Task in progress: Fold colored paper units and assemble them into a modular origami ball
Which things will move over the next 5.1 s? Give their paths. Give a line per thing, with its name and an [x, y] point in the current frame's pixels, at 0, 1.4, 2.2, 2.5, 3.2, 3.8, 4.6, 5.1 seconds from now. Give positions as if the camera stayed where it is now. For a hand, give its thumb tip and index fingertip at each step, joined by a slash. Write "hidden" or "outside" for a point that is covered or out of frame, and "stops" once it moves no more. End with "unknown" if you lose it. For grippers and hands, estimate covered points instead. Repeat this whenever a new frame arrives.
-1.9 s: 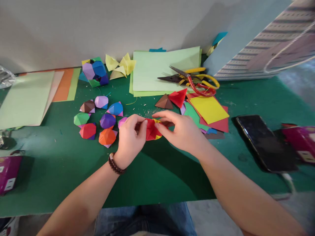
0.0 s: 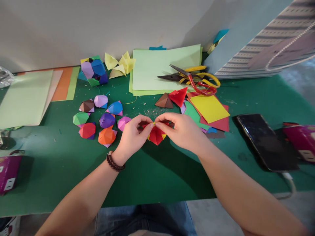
yellow and red origami unit: [156, 134] [146, 122] [151, 155] [152, 155] [162, 175] [165, 187] [161, 185] [161, 179]
left hand: [153, 125]/[153, 125] [138, 122]/[145, 120] [137, 162]/[142, 158] [150, 168]/[147, 147] [156, 177]/[148, 171] [158, 184]/[151, 177] [154, 184]/[154, 188] [157, 179]/[154, 183]
right hand: [157, 123]/[155, 127] [154, 119]/[149, 121] [174, 165]/[160, 161] [160, 161]/[159, 147] [170, 180]/[168, 169] [170, 177]/[172, 183] [166, 178]/[166, 180] [162, 170]/[164, 176]

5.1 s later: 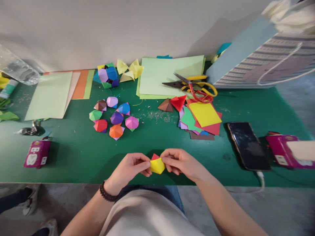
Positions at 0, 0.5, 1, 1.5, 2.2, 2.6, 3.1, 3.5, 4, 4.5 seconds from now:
yellow and red origami unit: [157, 165] [156, 165] [155, 164] [154, 149] [153, 157] [154, 158] [150, 157] [153, 170] [151, 167] [151, 164]
left hand: [154, 163]/[152, 167] [155, 162]/[151, 167] [153, 158]/[149, 164] [149, 155]/[146, 156] [149, 155]/[147, 158] [150, 158]/[148, 160] [143, 153]/[142, 156] [153, 174]/[156, 160] [159, 169]/[155, 171] [156, 163]/[151, 167]
right hand: [159, 158]/[160, 164] [159, 155]/[162, 164] [158, 152]/[161, 161] [162, 155]/[161, 157] [160, 155]/[158, 159] [160, 153]/[160, 161] [157, 160]/[156, 160] [162, 172]/[161, 175] [162, 167]/[158, 170] [159, 160]/[161, 167]

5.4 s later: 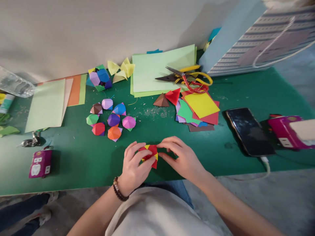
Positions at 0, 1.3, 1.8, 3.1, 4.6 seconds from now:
yellow and red origami unit: [150, 155] [155, 156] [155, 156] [157, 169] [137, 117]
left hand: [151, 158]/[157, 160] [153, 166]/[153, 161] [155, 168]/[154, 161] [155, 159]/[158, 169] [131, 116]/[133, 116]
right hand: [161, 152]/[157, 149] [157, 156]/[159, 162] [158, 155]/[161, 161] [163, 168]/[165, 171] [144, 115]/[144, 115]

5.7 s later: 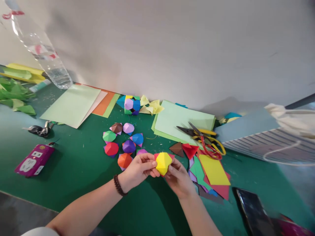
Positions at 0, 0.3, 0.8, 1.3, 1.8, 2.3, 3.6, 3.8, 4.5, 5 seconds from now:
yellow and red origami unit: [163, 163] [164, 162] [164, 167] [165, 178] [162, 179] [163, 171] [150, 177] [152, 177] [157, 177] [157, 177]
pink origami unit: [141, 153] [141, 153] [141, 153] [141, 153] [141, 153] [141, 153] [141, 153] [139, 152] [152, 155] [153, 154]
blue origami unit: [137, 139] [137, 139] [137, 139] [137, 139] [137, 139] [137, 139] [137, 139] [137, 139] [143, 138] [149, 140]
lavender origami unit: [128, 128] [128, 128] [128, 128] [128, 128] [128, 128] [128, 128] [128, 128] [128, 128] [144, 133] [163, 144]
green origami unit: [109, 136] [109, 136] [109, 136] [109, 136] [109, 136] [109, 136] [109, 136] [111, 138] [123, 149] [128, 150]
red and purple origami unit: [111, 149] [111, 149] [111, 149] [111, 149] [111, 149] [111, 149] [111, 149] [111, 149] [117, 161] [120, 164]
dark purple origami unit: [128, 146] [128, 146] [128, 146] [128, 146] [128, 146] [128, 146] [128, 146] [128, 146] [135, 151] [150, 157]
left hand: [158, 163]/[156, 160] [159, 167]/[159, 160] [159, 173]/[160, 165] [161, 169]/[160, 172] [161, 168]/[159, 174] [161, 165]/[154, 170] [116, 129]/[121, 125] [120, 126]/[127, 125] [139, 131]/[144, 133] [130, 160]/[131, 135]
right hand: [169, 166]/[168, 165] [170, 164]/[167, 162] [171, 170]/[165, 166] [172, 177]/[169, 174] [168, 176]/[167, 175] [170, 168]/[166, 160] [143, 177]/[141, 159] [136, 169]/[134, 153] [155, 159]/[152, 150] [151, 157]/[152, 146]

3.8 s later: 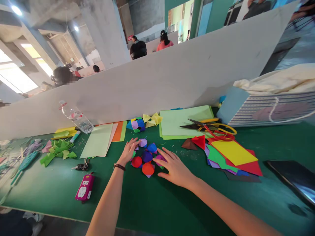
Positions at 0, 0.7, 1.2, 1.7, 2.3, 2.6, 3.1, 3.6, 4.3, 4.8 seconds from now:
yellow and red origami unit: [175, 175] [179, 173] [179, 173] [179, 173] [179, 173] [179, 173] [179, 173] [182, 175] [184, 157] [183, 160]
orange origami unit: [148, 169] [148, 169] [148, 169] [148, 169] [148, 169] [148, 169] [148, 169] [165, 172] [169, 171] [171, 169]
pink origami unit: [159, 159] [171, 159] [170, 156] [176, 157] [184, 158] stops
blue origami unit: [152, 148] [157, 146] [163, 146] [165, 147] [167, 146] [169, 145] [175, 148] stops
lavender origami unit: [143, 142] [153, 141] [160, 140] stops
green origami unit: [133, 155] [144, 159] [147, 158] [154, 153] [155, 153] [154, 155] [153, 152] stops
red and purple origami unit: [137, 161] [142, 170] [145, 170] [149, 169] [155, 167] [153, 167] [152, 163] stops
dark purple origami unit: [147, 156] [153, 158] [164, 154] stops
left hand: [135, 142]/[141, 140] [149, 141]/[156, 141] [151, 165]/[145, 146] [167, 182]/[160, 152] [169, 179]/[161, 151] [166, 180]/[159, 152] [152, 160]/[145, 143] [168, 184]/[165, 163] [170, 178]/[167, 160] [166, 171]/[168, 162]
right hand: [160, 173]/[154, 160] [174, 160]/[169, 153] [170, 160]/[167, 150] [171, 152]/[168, 141] [172, 148]/[169, 139] [171, 148]/[170, 142] [191, 144]/[190, 139] [188, 181]/[176, 167] [186, 164]/[180, 151] [185, 168]/[179, 155]

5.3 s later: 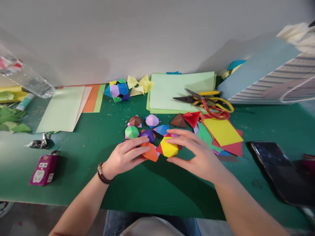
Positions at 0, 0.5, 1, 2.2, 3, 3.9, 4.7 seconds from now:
yellow and red origami unit: [169, 147] [165, 148] [163, 151] stops
left hand: [145, 156]/[150, 150] [148, 158]/[151, 147] [151, 162]/[153, 147] [152, 161]/[154, 149] [155, 163]/[155, 146] [157, 163]/[154, 150] [154, 156]/[154, 152]
right hand: [169, 155]/[165, 142] [164, 158]/[162, 144] [161, 159]/[160, 146] [161, 155]/[158, 144] [161, 155]/[156, 144] [160, 153]/[153, 146] [159, 152]/[154, 150]

